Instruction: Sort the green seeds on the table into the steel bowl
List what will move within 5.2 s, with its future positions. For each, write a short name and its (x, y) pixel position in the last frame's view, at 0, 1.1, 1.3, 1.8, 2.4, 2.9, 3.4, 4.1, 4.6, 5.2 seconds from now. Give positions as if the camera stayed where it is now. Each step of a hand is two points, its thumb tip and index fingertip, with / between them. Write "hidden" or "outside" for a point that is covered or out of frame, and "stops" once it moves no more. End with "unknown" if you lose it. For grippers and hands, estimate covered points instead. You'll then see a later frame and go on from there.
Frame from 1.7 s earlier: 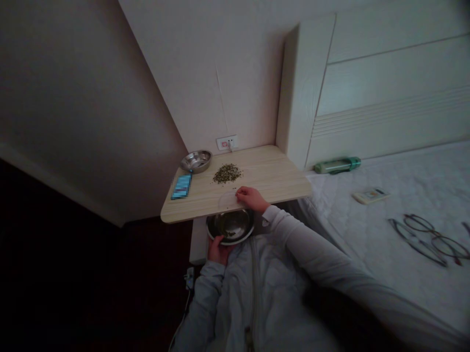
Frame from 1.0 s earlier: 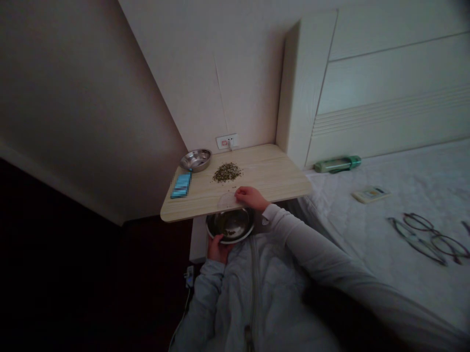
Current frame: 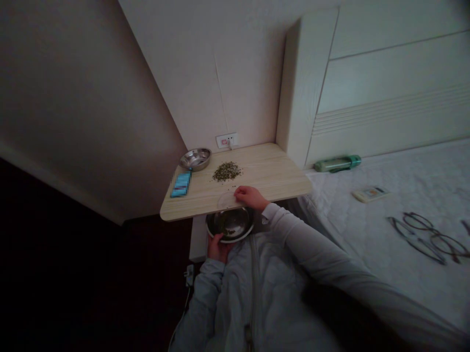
large steel bowl: (230, 222) (232, 223) (231, 223) (231, 222) (232, 222) (238, 226) (236, 222) (241, 223) (238, 222) (237, 221)
clear plastic protractor: (227, 199) (239, 181) (238, 181) (237, 184) (235, 186) (234, 190) (234, 188) (242, 184) (236, 191) (237, 193)
left hand: (224, 233)/(216, 222) (225, 234)/(218, 223) (224, 234)/(217, 223) (224, 233)/(217, 222) (225, 234)/(221, 223) (229, 233)/(225, 224) (228, 233)/(224, 223) (231, 233)/(231, 225) (229, 233)/(228, 224) (228, 232)/(227, 223)
right hand: (236, 196)/(235, 198) (249, 182)/(247, 180) (249, 182)/(246, 181) (248, 184)/(245, 183) (246, 188)/(243, 187) (244, 190)/(242, 189) (245, 190)/(243, 189) (251, 184)/(248, 183) (248, 190)/(245, 190) (248, 190)/(245, 191)

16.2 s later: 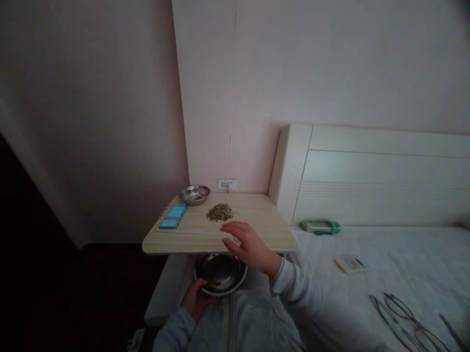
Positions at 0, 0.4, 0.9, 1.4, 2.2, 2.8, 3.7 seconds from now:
clear plastic protractor: hidden (245, 242) (245, 235) (234, 228) (239, 223) (242, 216) (249, 226)
right hand: (227, 248)/(222, 236) (252, 257)/(249, 246) (253, 242)/(250, 239) (238, 235)/(237, 233) (245, 225)/(247, 227) (250, 218)/(250, 219) (259, 230)/(259, 232)

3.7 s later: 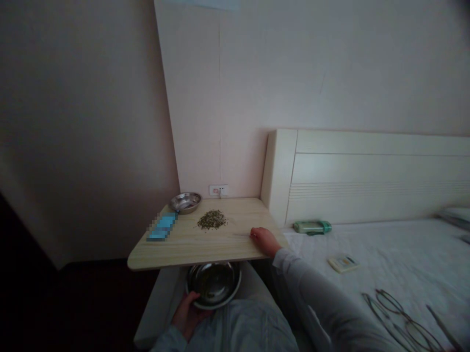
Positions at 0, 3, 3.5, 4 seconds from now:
large steel bowl: (213, 282) (220, 297) (219, 295) (218, 293)
clear plastic protractor: (242, 233) (244, 225) stops
left hand: (202, 295)/(202, 284) (204, 301)/(204, 300) unknown
right hand: (252, 237)/(252, 238) (250, 227)/(249, 229) stops

